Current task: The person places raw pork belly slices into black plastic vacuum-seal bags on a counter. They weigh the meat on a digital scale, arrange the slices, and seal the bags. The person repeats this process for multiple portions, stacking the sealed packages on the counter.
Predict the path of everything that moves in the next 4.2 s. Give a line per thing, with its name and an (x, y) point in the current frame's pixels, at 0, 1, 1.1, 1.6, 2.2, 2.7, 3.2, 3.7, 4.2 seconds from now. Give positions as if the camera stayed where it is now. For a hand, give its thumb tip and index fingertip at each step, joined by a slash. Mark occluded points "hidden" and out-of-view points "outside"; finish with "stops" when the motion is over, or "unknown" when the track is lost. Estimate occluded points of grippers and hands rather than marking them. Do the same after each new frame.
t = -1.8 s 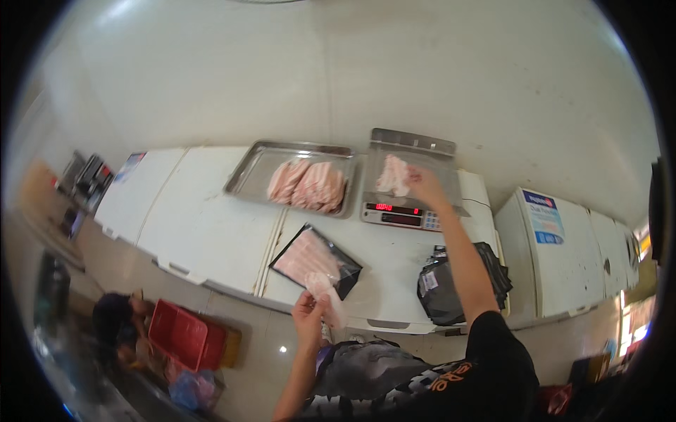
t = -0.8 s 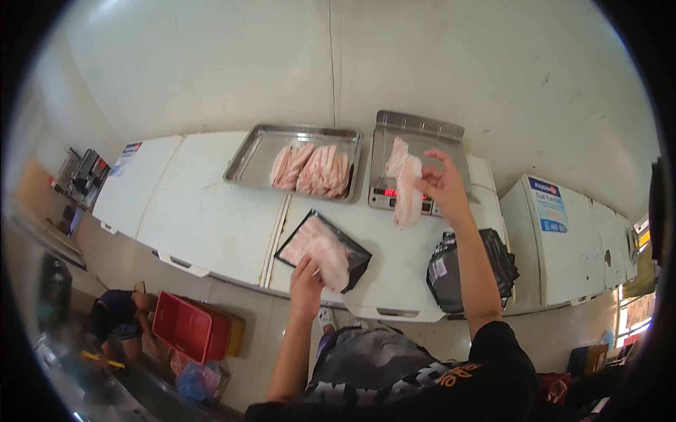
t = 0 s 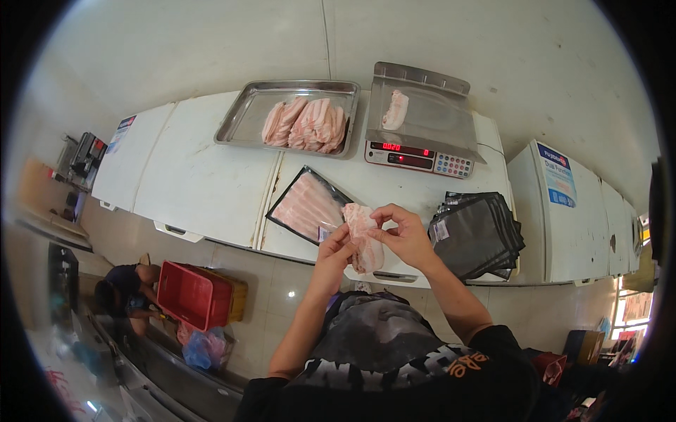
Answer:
raw pork belly slice: (358, 243) (358, 252) (357, 251) (350, 248) (354, 250) (353, 257) (360, 263) (366, 259) (361, 271)
raw pork belly slice: (365, 237) (361, 249) (359, 249) (351, 247) (356, 248) (355, 255) (361, 262) (367, 258) (362, 270)
left hand: (355, 237)/(360, 222) (358, 248)/(363, 241) (356, 247)/(361, 240) (355, 252)/(349, 240) (347, 265)/(345, 253) (350, 266)/(344, 246) (350, 268)/(349, 258) (356, 267)/(359, 252) (360, 280)/(355, 277)
right hand: (370, 234)/(371, 217) (363, 239)/(360, 214) (361, 240)/(358, 219) (357, 248)/(350, 235) (370, 237)/(365, 233) (368, 259)/(361, 241) (370, 267)/(369, 256) (366, 268)/(366, 254) (366, 274)/(365, 268)

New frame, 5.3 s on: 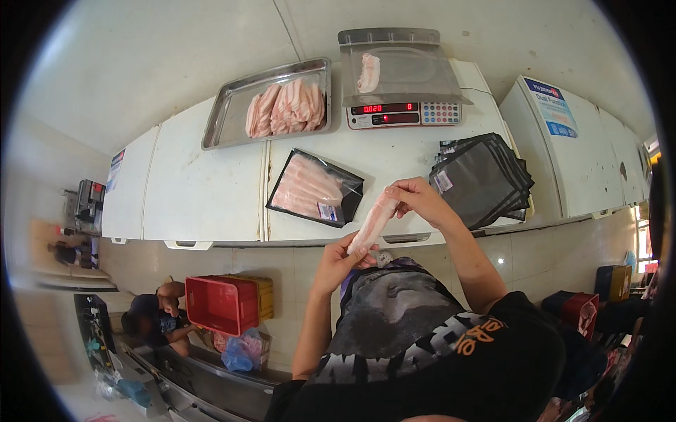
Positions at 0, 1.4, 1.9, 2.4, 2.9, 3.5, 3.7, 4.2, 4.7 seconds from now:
raw pork belly slice: (374, 223) (383, 219) (335, 192) (321, 176) hidden hidden hidden hidden hidden
raw pork belly slice: (375, 222) (384, 219) (336, 192) (322, 176) hidden hidden hidden hidden hidden
raw pork belly slice: (369, 73) (369, 73) (369, 73) (369, 73) (369, 73) (369, 73) (369, 73) (369, 73) (392, 71)
left hand: (366, 248)/(370, 233) (343, 211)/(337, 218) (347, 211)/(343, 212) (311, 178)/(312, 173) (310, 175)/(310, 172) (284, 165)/(291, 161) (309, 176)/(312, 165) (248, 188)/(257, 182) (264, 204)/(268, 197)
right hand: (388, 189)/(383, 199) (407, 236)/(387, 206) (352, 208)/(340, 189) (339, 187)/(330, 175) (352, 206)/(351, 186) (315, 207)/(310, 175) (315, 210)/(309, 177) (377, 206)/(364, 204) (396, 63)/(389, 46)

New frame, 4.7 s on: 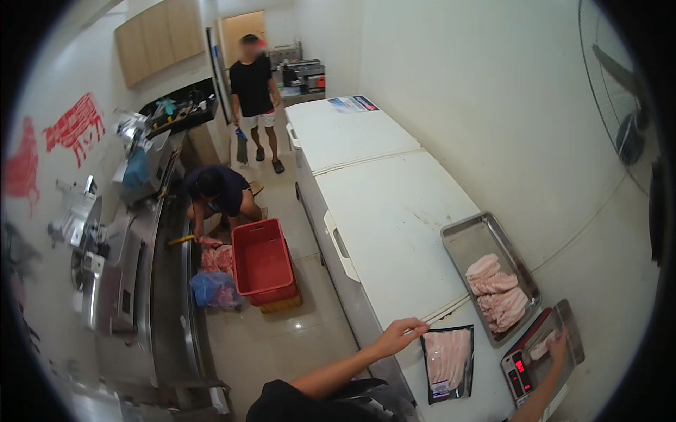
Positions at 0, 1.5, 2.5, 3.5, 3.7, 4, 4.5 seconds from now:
raw pork belly slice: (543, 345) outside outside outside outside outside outside
left hand: (423, 330)/(427, 328) outside outside outside outside outside outside
right hand: (549, 341)/(560, 326) outside outside outside outside outside outside

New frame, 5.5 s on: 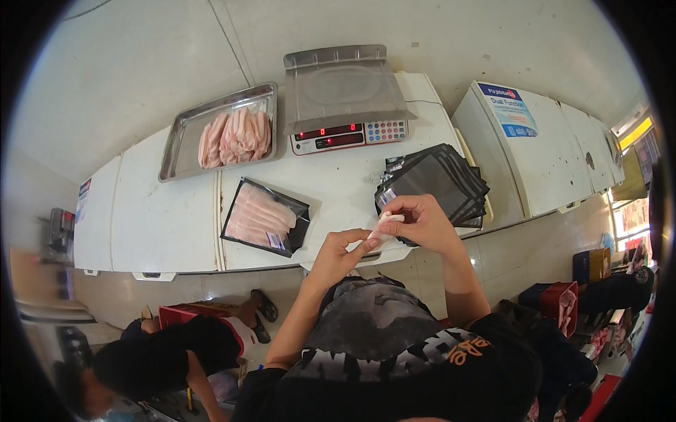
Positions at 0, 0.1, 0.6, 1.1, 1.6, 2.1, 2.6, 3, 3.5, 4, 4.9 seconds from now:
raw pork belly slice: (380, 229) (379, 227) (381, 219) (348, 226) (342, 233) (290, 215) (292, 214) (289, 211) (294, 216) (291, 214) (288, 209)
left hand: (377, 244)/(377, 236) (378, 242)/(378, 230) (365, 209)/(370, 203) (312, 211)/(321, 211) (302, 227)/(287, 230) (297, 228)/(292, 229) (302, 229)/(299, 232) (301, 229)/(297, 232) (301, 239)/(301, 236) stops
right hand: (382, 227)/(385, 220) (381, 226)/(384, 220) (408, 182)/(359, 184) (370, 232)/(334, 213) (362, 242)/(337, 221) (307, 228)/(298, 226) (308, 223)/(305, 227) (310, 220)/(310, 225) (310, 226)/(301, 228) (311, 223)/(303, 225) (304, 213)/(283, 204)

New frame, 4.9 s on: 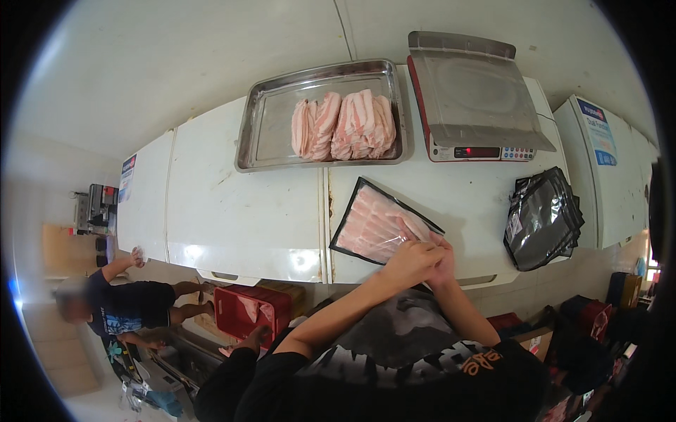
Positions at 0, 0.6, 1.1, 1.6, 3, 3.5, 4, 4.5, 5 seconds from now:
left hand: (435, 261)/(434, 260) (433, 260)/(434, 258) (432, 261)/(432, 261) (433, 260)/(433, 261) (376, 221)/(384, 207) (381, 224)/(390, 210) (391, 226)/(389, 207) (405, 273)/(411, 291) (402, 271)/(412, 284)
right hand: (433, 232)/(408, 219) (430, 232)/(413, 224) (420, 238)/(407, 214) (421, 233)/(396, 207) (422, 232)/(408, 219) (439, 246)/(437, 227) (435, 252)/(428, 233) (434, 218)/(440, 228) (430, 212)/(442, 225)

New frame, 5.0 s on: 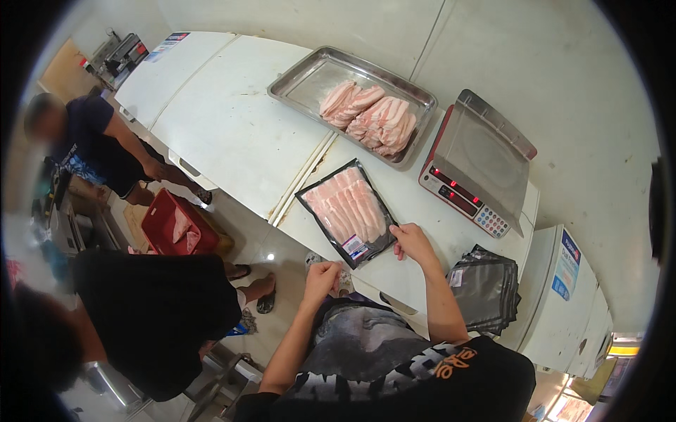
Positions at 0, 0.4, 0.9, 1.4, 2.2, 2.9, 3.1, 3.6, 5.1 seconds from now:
black vacuum bag of pork slices: (348, 213) (348, 209) (346, 210) (348, 211) (232, 85) (240, 93) stops
empty black vacuum bag: (480, 292) (480, 292) (480, 292) (480, 292) (480, 292) (480, 292) (480, 292) (481, 291) (322, 209)
left hand: (340, 258)/(340, 276) (353, 249)/(348, 267) (347, 254)/(341, 266) (349, 256)/(344, 269) (214, 100)/(214, 115) (271, 162)/(266, 176) (295, 161)/(291, 177) (348, 218)/(342, 232) (288, 208)/(260, 196)
right hand: (391, 226)/(394, 244) (392, 226)/(395, 244) (391, 229)/(396, 239) (392, 229)/(398, 246) (279, 67)/(280, 83) (365, 210)/(365, 209) (441, 236)/(448, 231) (453, 293)/(464, 288) (365, 263)/(363, 248)

